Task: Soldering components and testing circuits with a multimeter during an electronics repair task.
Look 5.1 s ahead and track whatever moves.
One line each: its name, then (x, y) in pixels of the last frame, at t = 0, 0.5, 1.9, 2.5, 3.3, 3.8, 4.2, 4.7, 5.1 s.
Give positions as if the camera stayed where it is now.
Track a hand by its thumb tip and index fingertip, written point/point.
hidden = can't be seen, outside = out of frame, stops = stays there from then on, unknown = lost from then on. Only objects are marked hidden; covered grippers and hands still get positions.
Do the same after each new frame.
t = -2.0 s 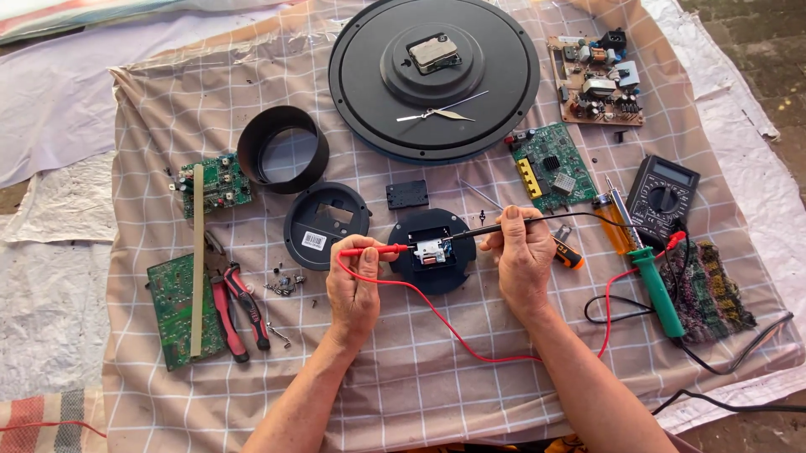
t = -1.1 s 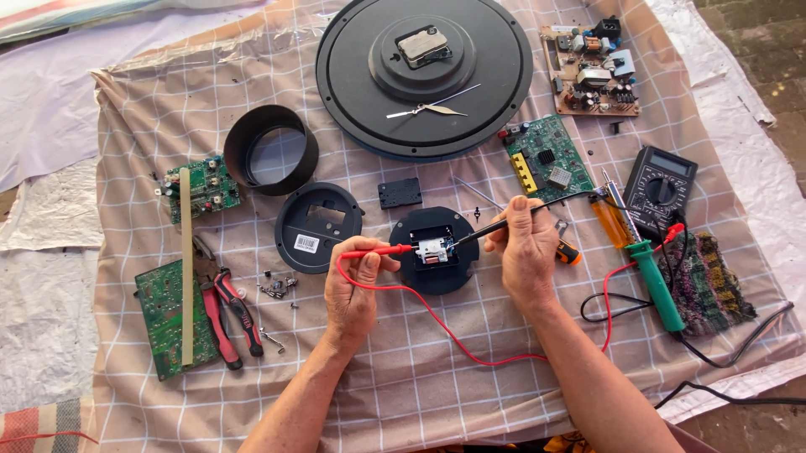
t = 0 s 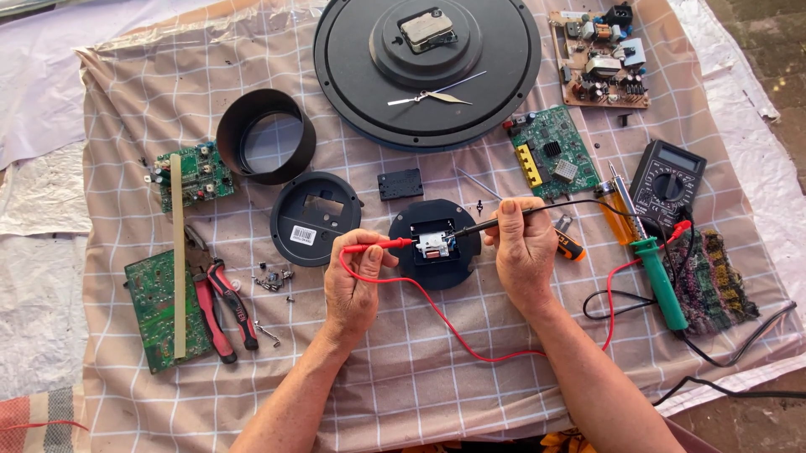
left hand: (374, 248)/(379, 238) (379, 247)/(382, 238) (369, 254)/(371, 245) (379, 251)/(380, 241) (386, 256)/(386, 246) (388, 257)/(389, 246) (389, 257)/(389, 246) (374, 256)/(377, 248) (382, 258)/(385, 250)

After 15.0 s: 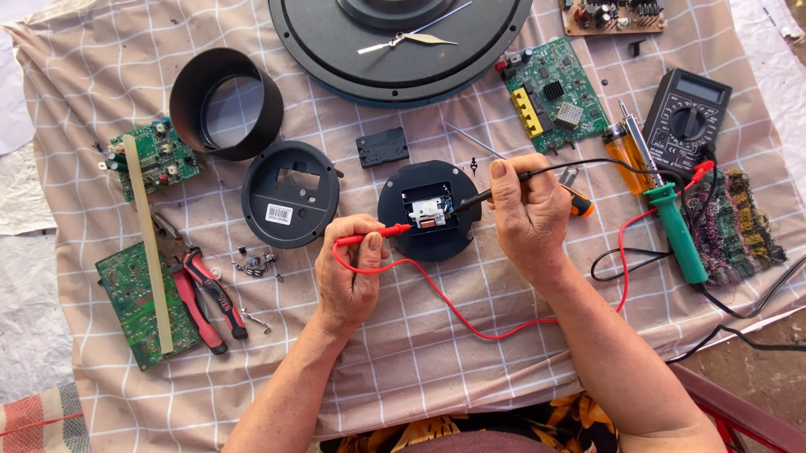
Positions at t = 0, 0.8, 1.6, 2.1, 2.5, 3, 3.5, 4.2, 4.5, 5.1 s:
red multimeter probe: (378, 234) (376, 233) (376, 231) (377, 231) (379, 230) (367, 221) (375, 231) (528, 161) (537, 157) (538, 156)
black multimeter probe: (487, 194) (484, 190) (483, 189) (485, 191) (486, 191) (541, 154) (628, 134) (628, 132) (630, 129) (612, 133)
left hand: (373, 235)/(373, 231) (369, 237)/(369, 232) (369, 235)/(369, 230) (372, 236)/(371, 232) (374, 235)/(375, 229) (358, 227)/(353, 214) (370, 246)/(364, 225) (527, 167)/(520, 154) (538, 162)/(537, 152) (539, 162)/(537, 152)
right hand: (503, 160)/(497, 180) (503, 162)/(498, 178) (497, 162)/(495, 178) (502, 161)/(496, 181) (500, 167)/(494, 182) (544, 154)/(536, 150) (643, 112)/(628, 129) (646, 108)/(624, 125) (645, 109)/(623, 125) (627, 109)/(611, 126)

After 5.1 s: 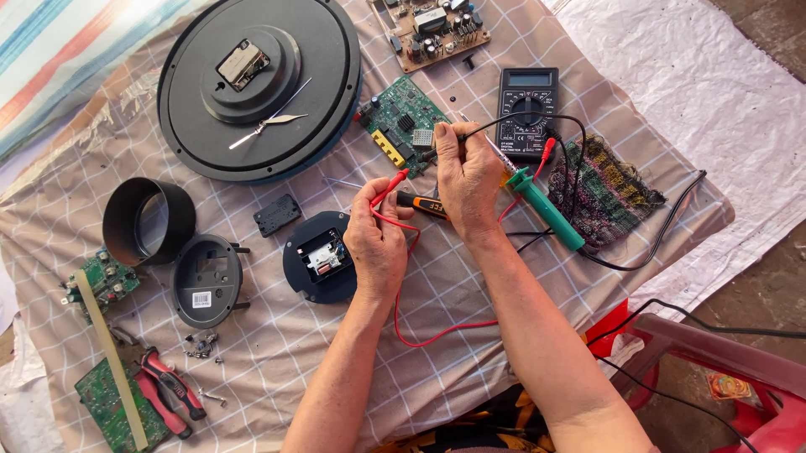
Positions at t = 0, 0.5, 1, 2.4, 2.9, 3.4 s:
red multimeter probe: (389, 186) (388, 189) (387, 188) (257, 297) (262, 295) (266, 292)
black multimeter probe: (443, 147) (440, 150) (439, 148) (352, 233) stops
left hand: (391, 191)/(388, 183) (390, 191)/(387, 184) (390, 194)/(388, 185) (245, 308)/(249, 298) (250, 305)/(254, 295) (253, 303)/(257, 294)
right hand: (443, 126)/(442, 141) (441, 128)/(440, 143) (439, 127)/(440, 142) (363, 210)/(361, 222) stops

